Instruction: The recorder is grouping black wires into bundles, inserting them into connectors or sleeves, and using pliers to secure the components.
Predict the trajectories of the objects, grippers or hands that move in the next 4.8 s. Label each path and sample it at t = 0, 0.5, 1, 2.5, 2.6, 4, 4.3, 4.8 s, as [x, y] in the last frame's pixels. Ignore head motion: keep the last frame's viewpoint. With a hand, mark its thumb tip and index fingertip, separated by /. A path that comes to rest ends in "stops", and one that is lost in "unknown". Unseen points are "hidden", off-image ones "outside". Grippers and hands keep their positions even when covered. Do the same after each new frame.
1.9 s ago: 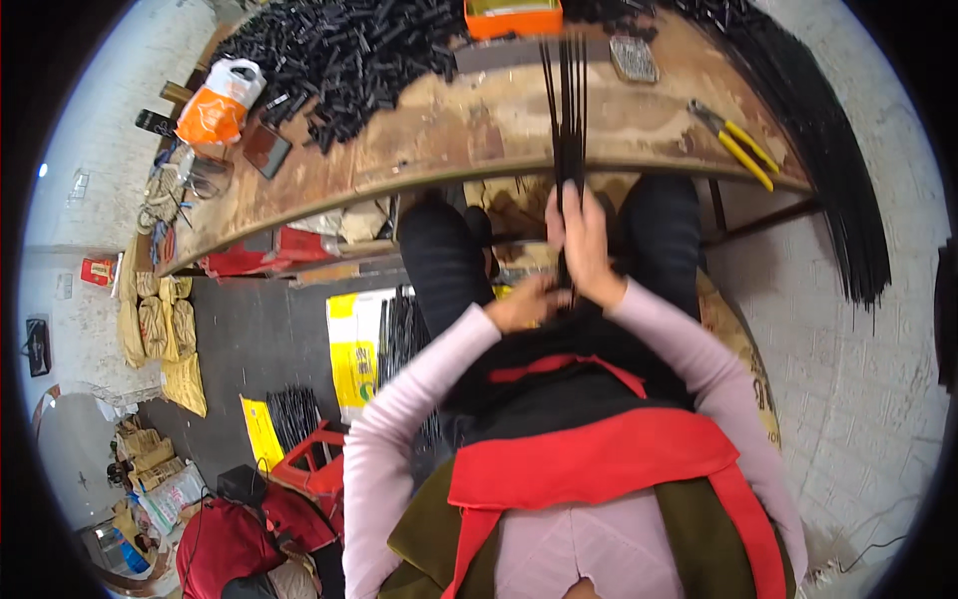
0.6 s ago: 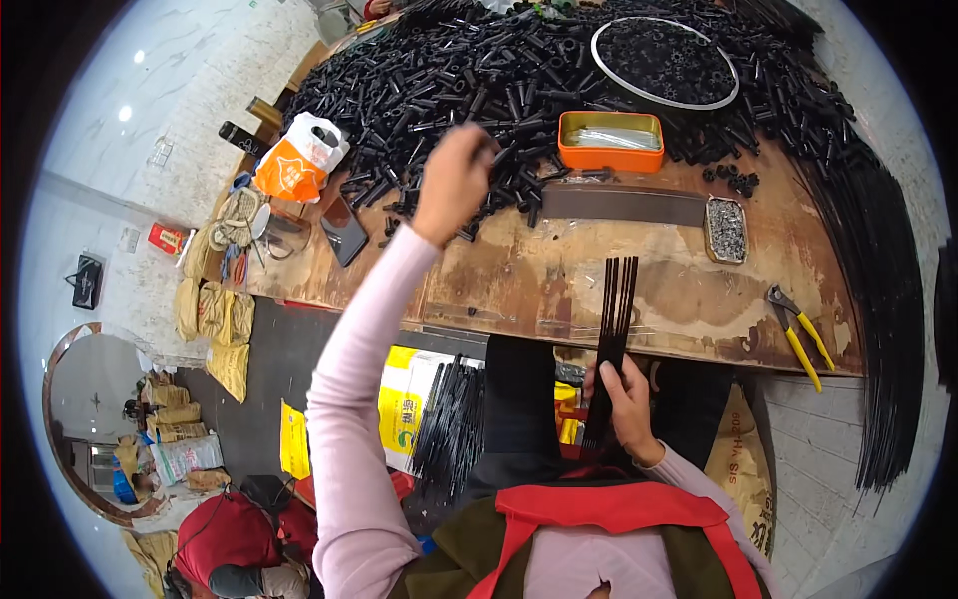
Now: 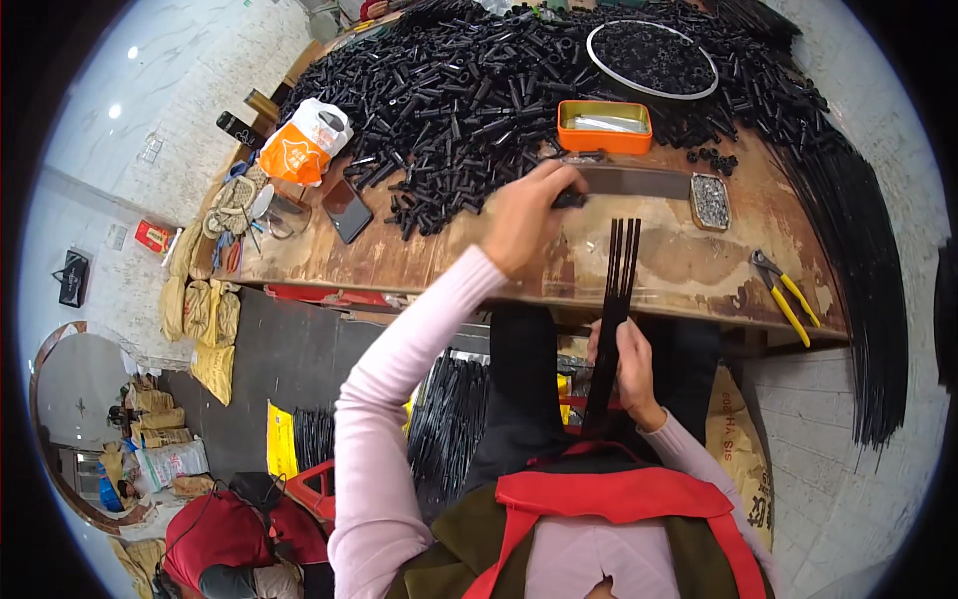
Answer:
bundle of black rods: [609, 329] [591, 442] [583, 456] stops
black plastic sleeve connector: [569, 198] [495, 310] [509, 357] [509, 371] [508, 371] [506, 386] stops
left hand: [572, 208]/[579, 194] [543, 307]/[545, 296] [535, 342]/[539, 335] [541, 367]/[540, 357] [541, 367]/[539, 357] [542, 385]/[547, 358] stops
right hand: [624, 321]/[595, 328] [581, 395]/[578, 389] [575, 415]/[571, 408] [568, 422]/[567, 414] [567, 422]/[567, 415] [568, 409]/[561, 399] [567, 411]/[560, 396] [568, 413]/[555, 394]

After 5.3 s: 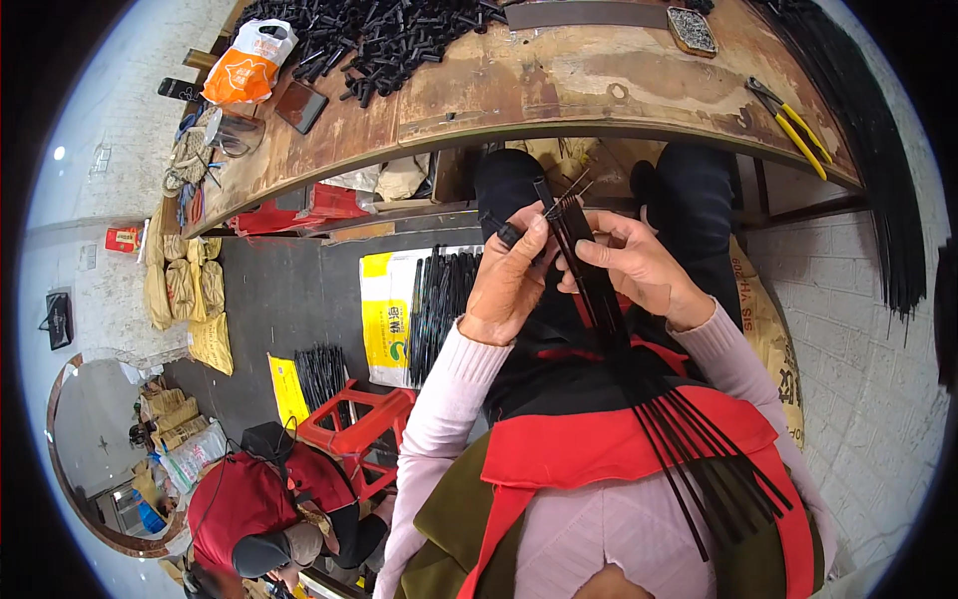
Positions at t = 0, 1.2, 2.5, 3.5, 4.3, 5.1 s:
bundle of black rods: [602, 307] [601, 303] [600, 305] [599, 304] [589, 289] [539, 265]
black plastic sleeve connector: [506, 232] [535, 169] [528, 159] [526, 171] [525, 162] [478, 154]
left hand: [534, 219]/[560, 205] [527, 175]/[526, 155] [533, 175]/[521, 149] [549, 219]/[496, 151] [540, 220]/[530, 183] [491, 209]/[499, 166]
right hand: [578, 247]/[558, 231] [577, 247]/[554, 221] [577, 239]/[554, 215] [575, 239]/[552, 218] [570, 238]/[546, 219] [539, 231]/[532, 217]

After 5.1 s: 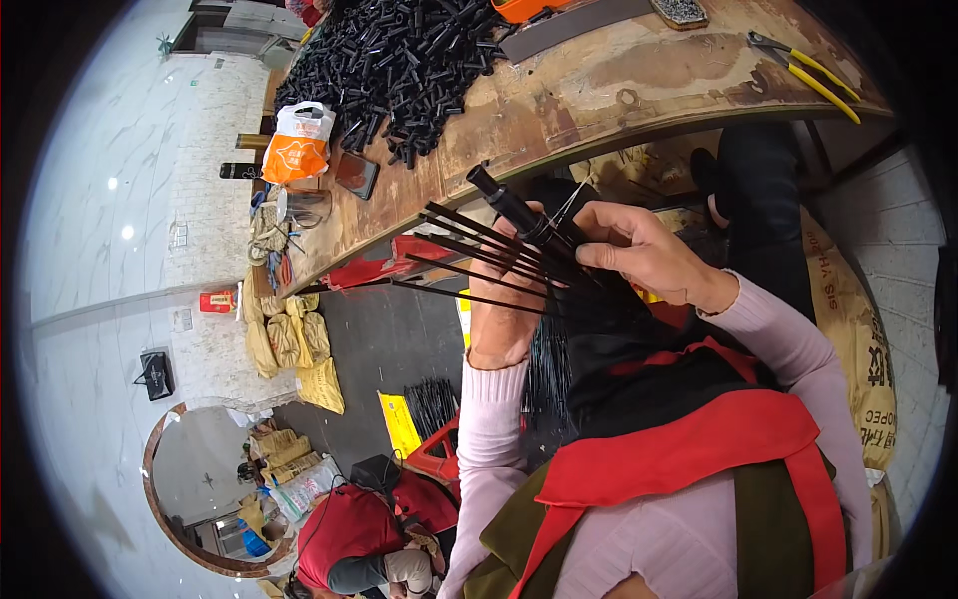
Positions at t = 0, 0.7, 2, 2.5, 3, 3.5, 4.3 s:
bundle of black rods: [584, 292] [585, 293] [568, 276] [573, 283] [574, 281] [554, 264] [624, 233]
black plastic sleeve connector: [504, 202] [503, 215] [499, 184] [505, 184] [500, 189] [519, 195] [607, 199]
left hand: [526, 250]/[529, 206] [530, 247]/[530, 210] [557, 221]/[539, 207] [560, 221]/[549, 205] [556, 230]/[560, 214] [582, 230]/[574, 216] [648, 245]/[640, 198]
right hand: [578, 259]/[570, 247] [570, 255]/[558, 248] [568, 244]/[572, 226] [575, 228]/[567, 218] [574, 239]/[567, 232] [592, 238]/[563, 228] [801, 80]/[804, 46]

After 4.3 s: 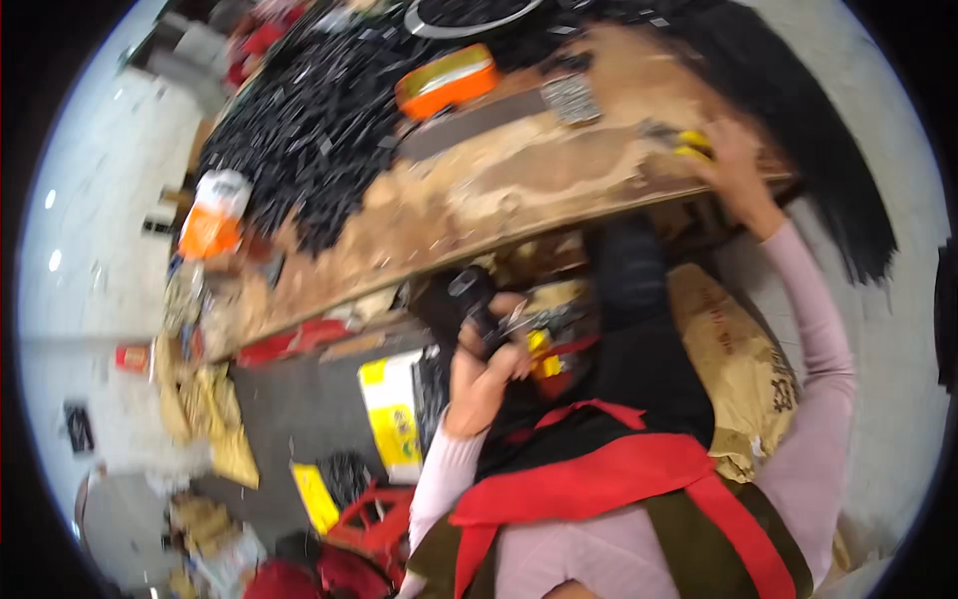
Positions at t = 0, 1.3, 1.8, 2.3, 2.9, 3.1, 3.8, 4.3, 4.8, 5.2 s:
bundle of black rods: [494, 341] [481, 356] [483, 353] [475, 350] [473, 351] [473, 349] [463, 355] [471, 365] [475, 374] [477, 364]
black plastic sleeve connector: [479, 311] [473, 300] [474, 282] [467, 282] [468, 288] [465, 283] [452, 289] [464, 297] [482, 311] [479, 298]
yellow-handled pliers: [689, 142] [542, 363] [524, 350] [515, 355] [524, 377] [523, 349] [513, 357] [528, 369] [516, 410] [518, 405]
left hand: [516, 351]/[509, 308] [521, 352]/[529, 310] [511, 333]/[522, 293] [501, 334]/[520, 293] [495, 336]/[524, 299] [495, 332]/[523, 297] [486, 334]/[504, 290] [501, 350]/[515, 332] [507, 363]/[519, 363] [508, 345]/[518, 354]
right hand: [688, 160]/[697, 126] [575, 351]/[545, 320] [585, 333]/[567, 292] [597, 322]/[558, 284] [600, 380]/[579, 358] [589, 342]/[577, 302] [567, 362]/[564, 337] [585, 353]/[573, 333] [568, 370]/[606, 406] [564, 373]/[599, 387]

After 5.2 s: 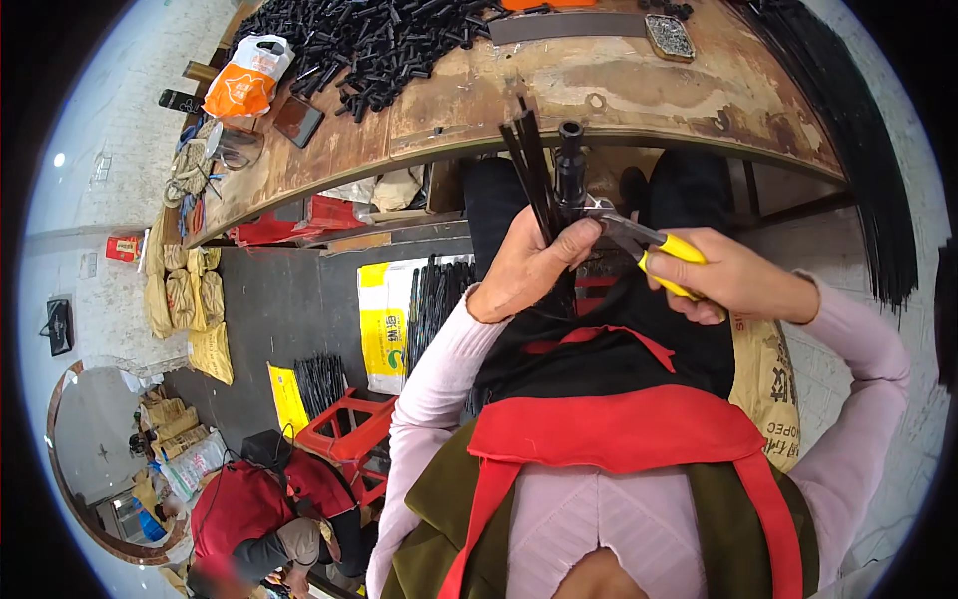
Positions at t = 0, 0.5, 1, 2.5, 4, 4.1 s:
bundle of black rods: [549, 237] [538, 222] [541, 219] [552, 216] [546, 230] [548, 231]
black plastic sleeve connector: [569, 166] [541, 146] [545, 147] [554, 142] [557, 167] [560, 172]
yellow-handled pliers: [651, 249] [627, 213] [648, 202] [656, 188] [660, 245] [663, 252]
left hand: [593, 219]/[593, 237] [572, 194]/[572, 193] [579, 195]/[576, 205] [591, 197]/[583, 203] [600, 224]/[607, 193] [601, 230]/[608, 196]
right hand: [646, 263]/[671, 291] [635, 244]/[621, 223] [682, 222]/[635, 158] [669, 217]/[663, 161] [677, 246]/[682, 197] [681, 268]/[678, 233]

